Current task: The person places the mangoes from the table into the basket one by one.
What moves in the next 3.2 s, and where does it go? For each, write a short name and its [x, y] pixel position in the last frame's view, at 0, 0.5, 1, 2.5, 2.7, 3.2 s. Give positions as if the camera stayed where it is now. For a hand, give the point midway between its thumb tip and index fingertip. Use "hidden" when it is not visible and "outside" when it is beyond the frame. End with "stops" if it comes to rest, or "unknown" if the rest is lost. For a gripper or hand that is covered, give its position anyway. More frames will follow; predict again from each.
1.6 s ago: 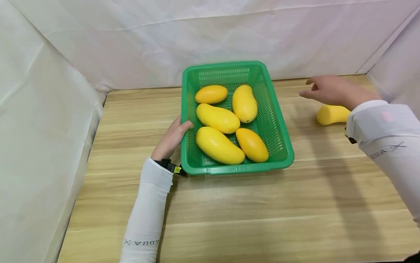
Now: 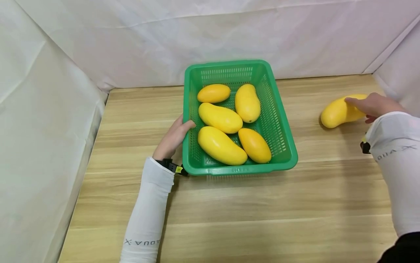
large yellow mango: [345, 110] [343, 111] [342, 112] [313, 99] [309, 97] hidden

